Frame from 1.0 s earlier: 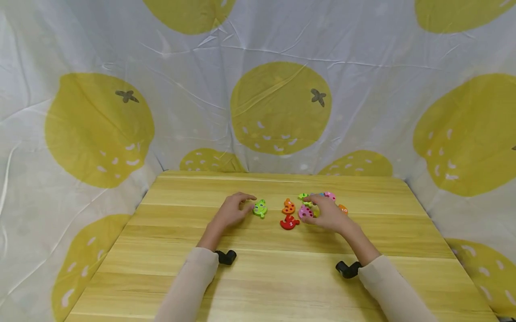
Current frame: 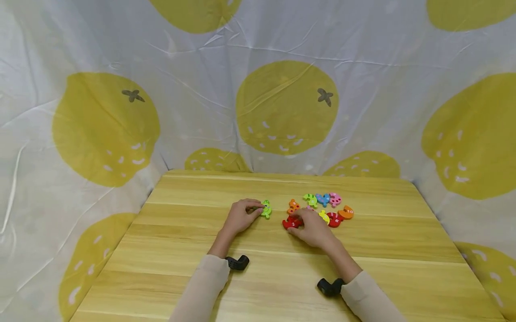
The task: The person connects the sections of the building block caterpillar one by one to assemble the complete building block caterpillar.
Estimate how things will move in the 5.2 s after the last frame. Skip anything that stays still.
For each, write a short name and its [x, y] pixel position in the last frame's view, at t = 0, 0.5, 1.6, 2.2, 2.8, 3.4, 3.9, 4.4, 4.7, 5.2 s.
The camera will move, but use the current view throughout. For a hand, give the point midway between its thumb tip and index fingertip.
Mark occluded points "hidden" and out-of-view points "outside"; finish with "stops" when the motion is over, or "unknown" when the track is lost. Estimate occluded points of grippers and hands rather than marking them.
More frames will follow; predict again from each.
red caterpillar block: [291, 223] [276, 219] [272, 219] [270, 219] [269, 218] stops
orange caterpillar block: [293, 207] [293, 207] [293, 207] [294, 208] [294, 209] [292, 210] [285, 216] [279, 218] stops
right hand: [283, 224] [269, 221] [264, 221] [279, 209] [284, 210] [283, 212] [276, 218] [270, 220] stops

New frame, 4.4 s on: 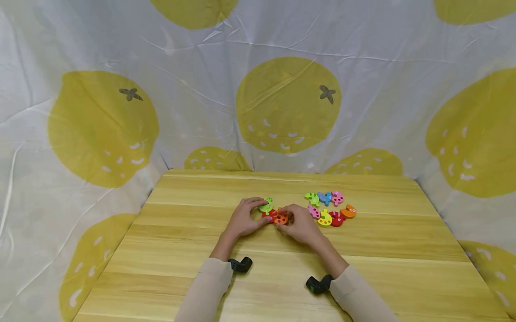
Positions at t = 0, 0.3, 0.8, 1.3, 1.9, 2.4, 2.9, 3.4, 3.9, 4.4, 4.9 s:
pink caterpillar block: [314, 213] [314, 213] [314, 213] [313, 214] [312, 215] [308, 217] [307, 217] [303, 215] [287, 212] [282, 214] [283, 216]
right hand: [272, 220] [272, 221] [271, 223] [283, 217] [304, 216] [302, 218] [300, 219] [295, 218] [279, 214] [275, 216] [275, 218]

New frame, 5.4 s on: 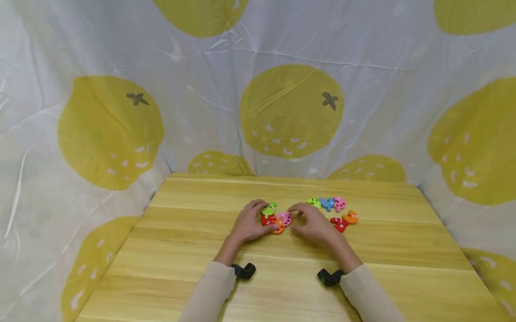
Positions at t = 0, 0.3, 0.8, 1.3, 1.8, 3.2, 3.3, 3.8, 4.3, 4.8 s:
green caterpillar block: [314, 203] [314, 203] [315, 205] [315, 205] [315, 206] [293, 211] stops
right hand: [285, 221] [300, 215] [308, 207] [308, 205] [308, 207] [286, 212] [286, 213] [286, 213] [284, 215] [293, 210]

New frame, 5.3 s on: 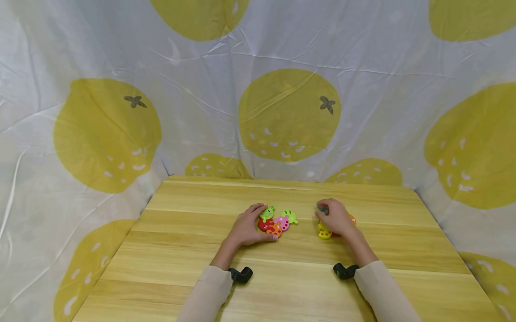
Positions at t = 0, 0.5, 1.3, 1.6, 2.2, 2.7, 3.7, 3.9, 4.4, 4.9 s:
blue caterpillar block: [323, 208] [322, 209] [320, 210] [320, 210] [315, 212] [306, 218] [298, 224] stops
right hand: [311, 208] [316, 211] [312, 209] [312, 209] [308, 212] [297, 218] [291, 225] [290, 225] [296, 221] [317, 226]

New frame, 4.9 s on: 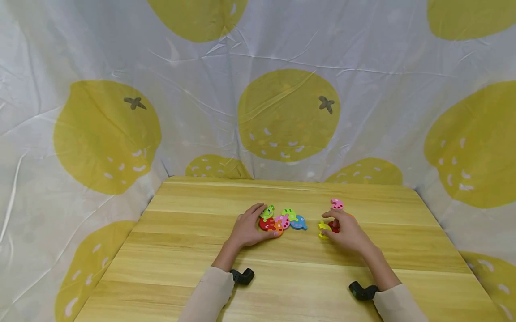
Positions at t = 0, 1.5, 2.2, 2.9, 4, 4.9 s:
yellow caterpillar block: [323, 231] [315, 223] [303, 223] [302, 224] [302, 225] [302, 229]
right hand: [317, 226] [309, 223] [295, 223] [293, 225] [325, 229] [327, 229]

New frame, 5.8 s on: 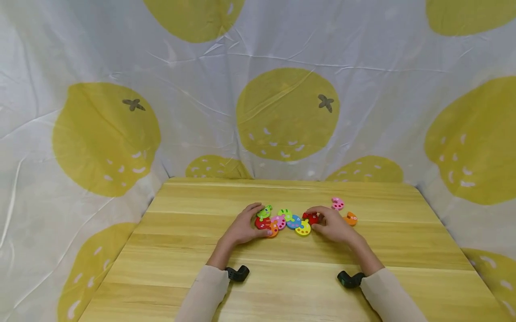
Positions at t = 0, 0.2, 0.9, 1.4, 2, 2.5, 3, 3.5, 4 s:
pink caterpillar block: [337, 204] [337, 204] [337, 204] [337, 204] [337, 205] [338, 205] [336, 204] [330, 204] [319, 208]
right hand: [304, 221] [304, 221] [303, 225] [310, 218] [331, 205] [331, 205] [331, 204] [324, 206] [313, 209]

